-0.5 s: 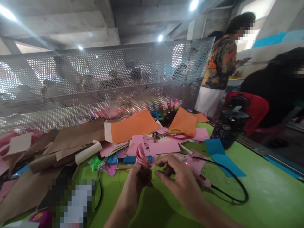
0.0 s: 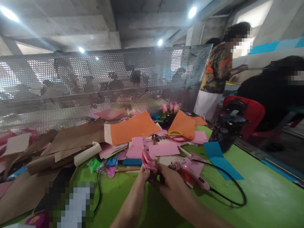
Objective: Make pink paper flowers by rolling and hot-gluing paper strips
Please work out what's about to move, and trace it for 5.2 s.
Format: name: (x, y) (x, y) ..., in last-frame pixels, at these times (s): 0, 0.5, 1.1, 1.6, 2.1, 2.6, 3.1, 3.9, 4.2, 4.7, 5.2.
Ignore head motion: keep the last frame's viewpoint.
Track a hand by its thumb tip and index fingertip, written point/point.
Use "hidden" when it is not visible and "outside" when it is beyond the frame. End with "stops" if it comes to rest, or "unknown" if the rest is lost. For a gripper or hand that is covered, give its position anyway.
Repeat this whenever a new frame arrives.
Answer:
left hand: (147, 168)/(152, 159) (150, 167)/(150, 161) (150, 171)/(152, 169) (150, 170)/(151, 164) (148, 174)/(153, 169) (148, 174)/(152, 173) (148, 172)/(152, 170) (148, 168)/(142, 163) (157, 176)/(154, 163) (152, 169)/(151, 161) (153, 171)/(151, 162)
right hand: (153, 178)/(151, 176) (153, 180)/(146, 170) (153, 180)/(150, 179) (151, 179)/(149, 177) (157, 176)/(157, 176) (157, 176)/(155, 176) (156, 175)/(155, 176) (155, 175)/(153, 173) (155, 180)/(147, 173) (159, 172)/(151, 169) (158, 174)/(149, 167)

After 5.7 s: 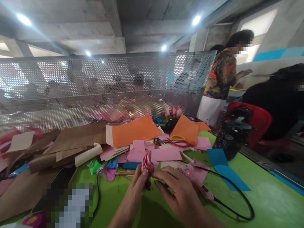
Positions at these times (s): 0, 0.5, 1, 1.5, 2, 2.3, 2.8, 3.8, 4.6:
rolled pink paper flower: (148, 164) (147, 164) (148, 165) (148, 164) (151, 166) (151, 166) (148, 165) (142, 160) (144, 162)
pink hot glue gun: (191, 176) (191, 176) (191, 176) (191, 176) (191, 176) (191, 176) (191, 176) (188, 170) (178, 168)
left hand: (147, 168)/(150, 172) (147, 167)/(152, 168) (146, 169)/(151, 170) (146, 168)/(151, 169) (151, 171)/(154, 169) (149, 170)/(153, 168) (148, 170)/(150, 163) (140, 166)/(145, 159) (142, 167)/(147, 161)
right hand: (160, 182)/(150, 176) (161, 180)/(152, 175) (161, 182)/(151, 178) (161, 181)/(151, 175) (158, 180)/(152, 181) (159, 179)/(155, 180) (160, 179)/(155, 178) (198, 179)/(192, 167) (180, 181)/(182, 184)

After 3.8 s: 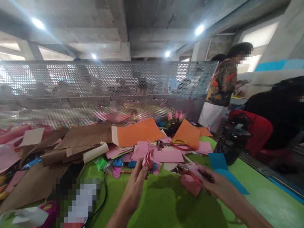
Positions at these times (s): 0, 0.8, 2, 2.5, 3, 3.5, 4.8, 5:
pink hot glue gun: (190, 172) (181, 167) (178, 167) (178, 167) (178, 167) (178, 167) (197, 176) (197, 176)
right hand: (199, 181)/(193, 169) (184, 179)/(185, 183) (181, 178)/(189, 184) (181, 179)/(189, 186) (181, 179)/(191, 186) (181, 179)/(191, 187) (158, 170)/(154, 170) (156, 168)/(150, 168)

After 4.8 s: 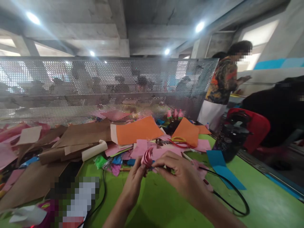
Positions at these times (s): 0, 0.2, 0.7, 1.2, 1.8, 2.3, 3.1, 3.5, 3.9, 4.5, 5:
left hand: (145, 162)/(149, 158) (145, 162)/(150, 154) (146, 163)/(152, 157) (148, 163)/(151, 164) (148, 165)/(151, 162) (148, 165)/(152, 160) (148, 167)/(151, 163) (147, 167)/(150, 167) (148, 167)/(151, 166) (147, 168)/(150, 169) (147, 167)/(151, 165)

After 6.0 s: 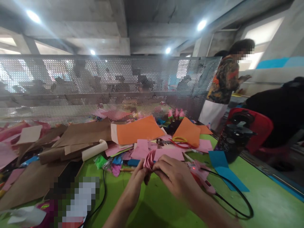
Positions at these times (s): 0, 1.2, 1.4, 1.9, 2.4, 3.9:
left hand: (149, 165)/(153, 162) (145, 165)/(148, 153) (146, 165)/(149, 153) (151, 168)/(154, 158) (152, 170)/(156, 163) (154, 170)/(158, 167)
right hand: (157, 169)/(153, 171) (173, 161)/(177, 168) (170, 161)/(169, 169) (161, 170)/(156, 171) (161, 171)/(158, 173) (161, 171)/(159, 173)

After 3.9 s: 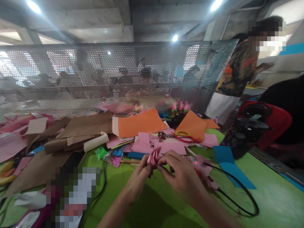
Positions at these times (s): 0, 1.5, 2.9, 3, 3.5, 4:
rolled pink paper flower: (154, 158) (152, 152) (147, 152) (147, 151) (150, 152) (150, 151)
left hand: (153, 163)/(158, 161) (156, 162)/(156, 156) (154, 161)/(152, 154) (154, 162)/(152, 157) (153, 163)/(154, 154) (146, 157)/(146, 151)
right hand: (161, 165)/(159, 167) (165, 160)/(161, 160) (162, 164)/(171, 171) (163, 162)/(168, 171) (159, 165)/(150, 160) (158, 167)/(150, 163)

